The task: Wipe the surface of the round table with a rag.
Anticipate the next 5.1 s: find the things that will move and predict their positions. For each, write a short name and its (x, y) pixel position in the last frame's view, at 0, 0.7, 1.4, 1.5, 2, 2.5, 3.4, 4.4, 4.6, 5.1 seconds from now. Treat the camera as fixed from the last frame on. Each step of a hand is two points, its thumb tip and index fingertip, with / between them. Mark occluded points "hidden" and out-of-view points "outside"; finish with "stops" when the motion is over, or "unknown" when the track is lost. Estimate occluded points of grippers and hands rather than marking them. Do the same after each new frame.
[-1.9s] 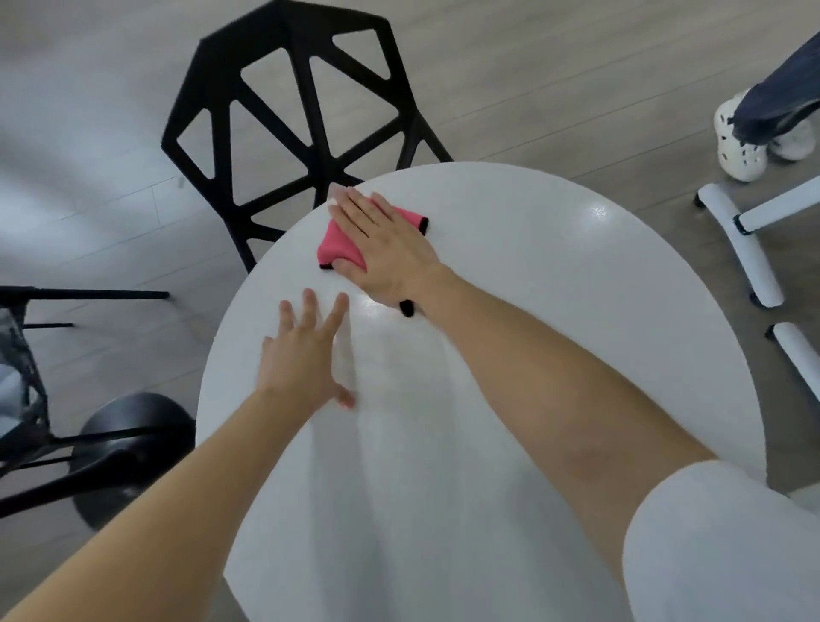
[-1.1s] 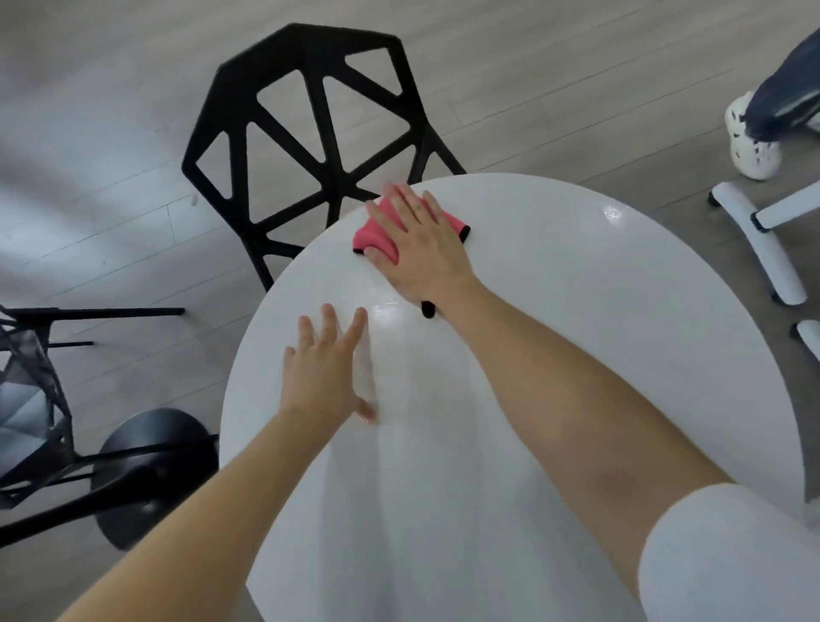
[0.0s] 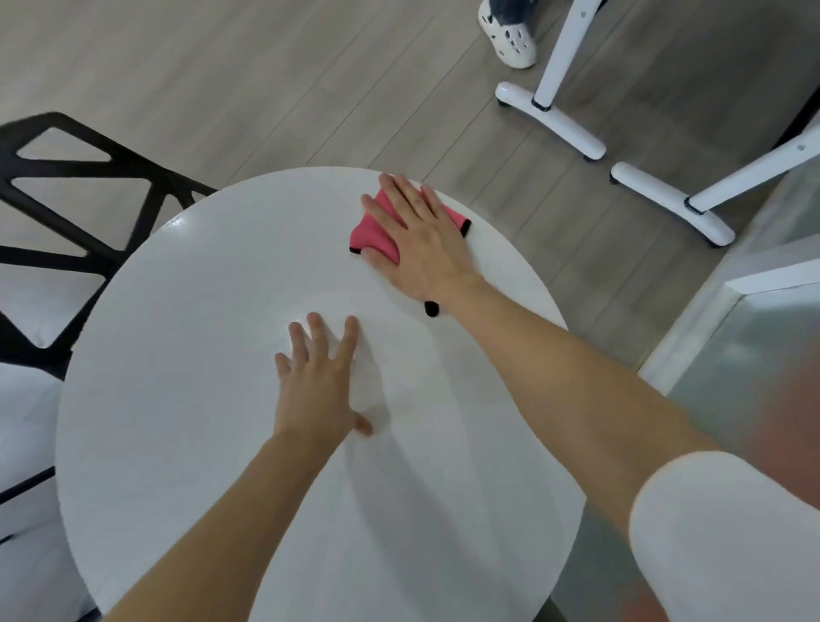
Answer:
pink rag with black trim: (410, 236) (449, 535) (421, 355) (393, 420) (447, 315) (391, 344) (208, 418) (295, 391) (198, 406) (313, 432)
left hand: (377, 429)/(347, 312) (377, 491)/(355, 387) (328, 568)/(326, 412) (326, 570)/(324, 412) (324, 564)/(321, 410) (324, 563)/(322, 410) (205, 544)/(141, 418) (201, 558)/(150, 421) (202, 554)/(144, 420) (212, 554)/(160, 416)
right hand: (362, 246)/(371, 191) (398, 532)/(428, 469) (378, 348)/(410, 297) (347, 429)/(358, 369) (433, 299)/(470, 260) (403, 377)/(405, 354) (174, 426)/(170, 379) (261, 380)/(300, 340) (161, 417)/(169, 364) (274, 426)/(299, 378)

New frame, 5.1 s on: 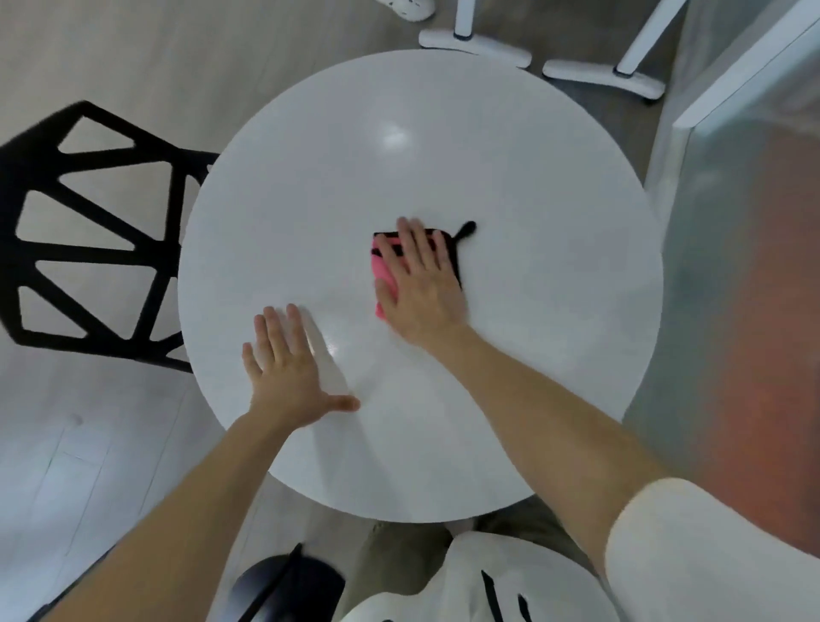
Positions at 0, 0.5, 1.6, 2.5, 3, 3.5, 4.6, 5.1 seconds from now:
pink rag with black trim: (415, 273) (578, 291) (613, 256) (585, 384) (614, 321) (592, 395) (450, 460) (390, 456)
left hand: (372, 403)/(282, 305) (494, 398)/(444, 275) (493, 400)/(449, 277) (491, 407)/(450, 278) (488, 405)/(453, 279) (477, 389)/(455, 282) (367, 359)/(396, 341) (366, 360)/(397, 343)
right hand: (382, 278)/(386, 232) (543, 281)/(564, 239) (584, 243)/(602, 205) (563, 356)/(601, 333) (592, 298)/(625, 271) (565, 365)/(605, 340) (423, 434)/(468, 408) (362, 437)/(402, 403)

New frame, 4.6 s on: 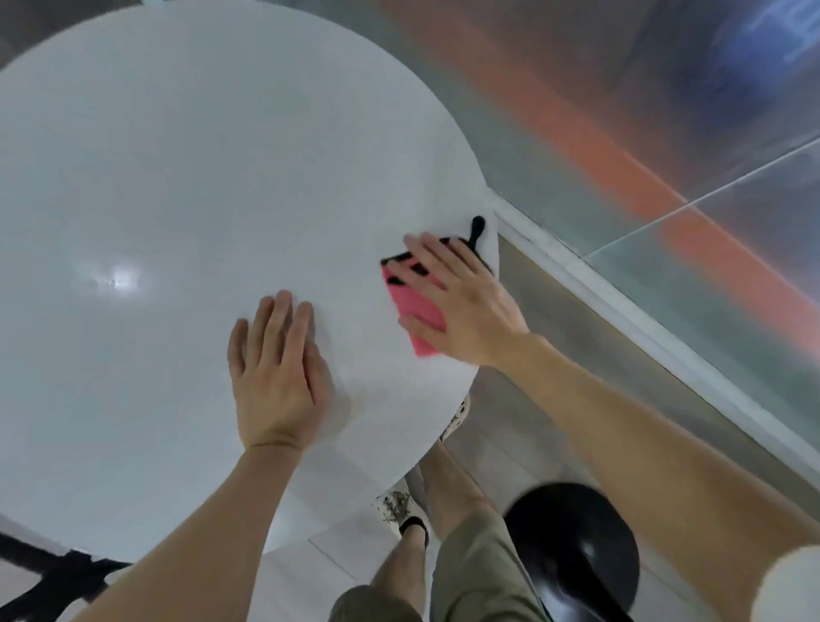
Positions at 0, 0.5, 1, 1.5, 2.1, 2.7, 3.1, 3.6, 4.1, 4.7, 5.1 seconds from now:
pink rag with black trim: (436, 294) (409, 352) (285, 410) (237, 395) (100, 425) (114, 462) (363, 432) (280, 499) (328, 317) (362, 198) (422, 271)
left hand: (300, 341)/(295, 302) (300, 342)/(298, 302) (169, 438)/(148, 407) (165, 441)/(159, 408) (53, 510)/(66, 514) (23, 577)/(47, 570) (75, 585)/(96, 550) (143, 543)/(138, 523) (234, 415)/(234, 385) (297, 392)/(290, 320) (250, 409)/(268, 379)
right hand: (401, 310)/(393, 255) (378, 374)/(361, 319) (259, 446)/(228, 394) (207, 432)/(171, 386) (60, 475)/(21, 431) (47, 500)/(43, 434) (313, 429)/(350, 374) (230, 537)/(223, 468) (280, 340)/(281, 282) (316, 204)/(325, 154) (379, 277)/(387, 226)

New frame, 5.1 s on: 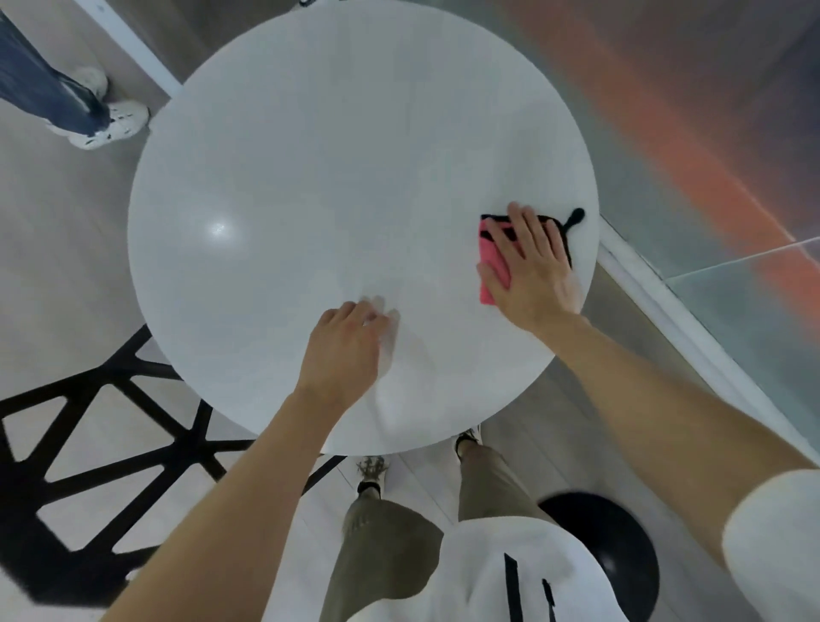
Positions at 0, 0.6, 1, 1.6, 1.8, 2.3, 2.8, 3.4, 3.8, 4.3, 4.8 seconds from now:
pink rag with black trim: (523, 259) (454, 377) (450, 413) (795, 599) outside outside outside outside outside outside outside
left hand: (362, 344)/(379, 324) (278, 397)/(266, 406) (352, 420)/(358, 409) (808, 591)/outside outside outside outside outside outside outside outside
right hand: (485, 257)/(499, 215) (427, 371)/(429, 335) (447, 412)/(432, 397) outside outside outside outside outside outside outside outside

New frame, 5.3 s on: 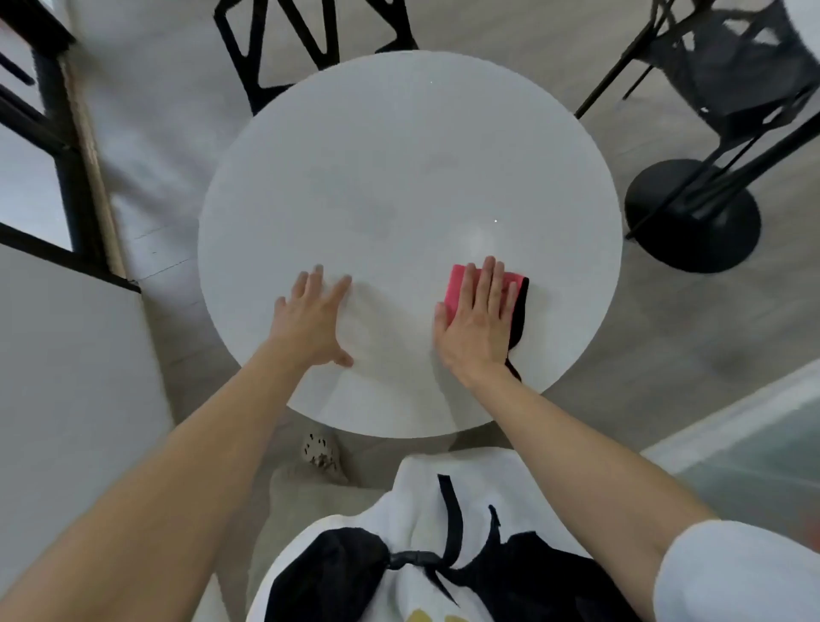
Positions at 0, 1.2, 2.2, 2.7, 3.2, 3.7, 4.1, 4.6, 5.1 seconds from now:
pink rag with black trim: (484, 307) (464, 306) (549, 224) (543, 228) (495, 199) (458, 151) (509, 129) (515, 106) (512, 101)
left hand: (359, 366)/(347, 273) (358, 367)/(346, 273) (370, 326)/(354, 254) (422, 287)/(400, 194) (423, 284)/(398, 188) (383, 192)/(378, 139) (379, 193)/(375, 102) (379, 189)/(377, 98) (380, 187)/(376, 94)
right hand: (446, 304)/(480, 269) (437, 324)/(426, 282) (516, 224)/(530, 191) (516, 249)/(502, 212) (474, 220)/(458, 188) (430, 154)/(439, 124) (484, 117)/(518, 98) (495, 92)/(529, 77) (497, 90)/(525, 74)

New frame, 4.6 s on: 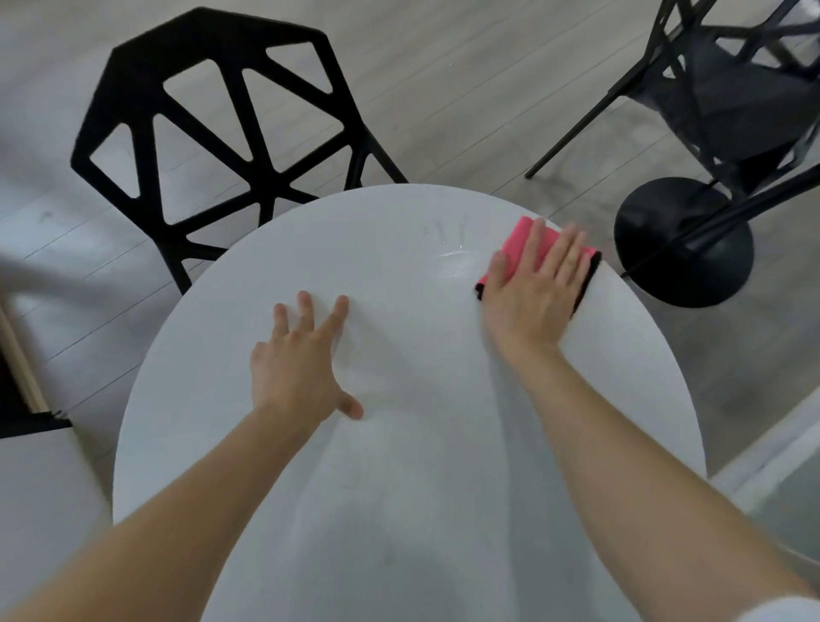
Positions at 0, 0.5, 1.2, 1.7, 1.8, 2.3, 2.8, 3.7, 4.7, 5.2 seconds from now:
pink rag with black trim: (538, 271) (531, 257) (397, 229) (599, 315) (506, 283) (657, 424) (592, 375) (668, 526) (624, 511) outside
left hand: (370, 410)/(345, 282) (370, 406)/(342, 278) (370, 407)/(346, 277) (370, 415)/(347, 285) (369, 415)/(347, 285) (372, 423)/(348, 299) (464, 546)/(452, 405) (492, 571)/(499, 419) (501, 578)/(488, 455) outside
right hand: (507, 250)/(547, 219) (507, 240)/(539, 209) (362, 215)/(383, 174) (574, 294)/(617, 275) (478, 266)/(518, 234) (636, 394)/(685, 373) (560, 363)/(583, 315) (627, 511)/(654, 459) (589, 522)/(592, 458) outside/(543, 594)

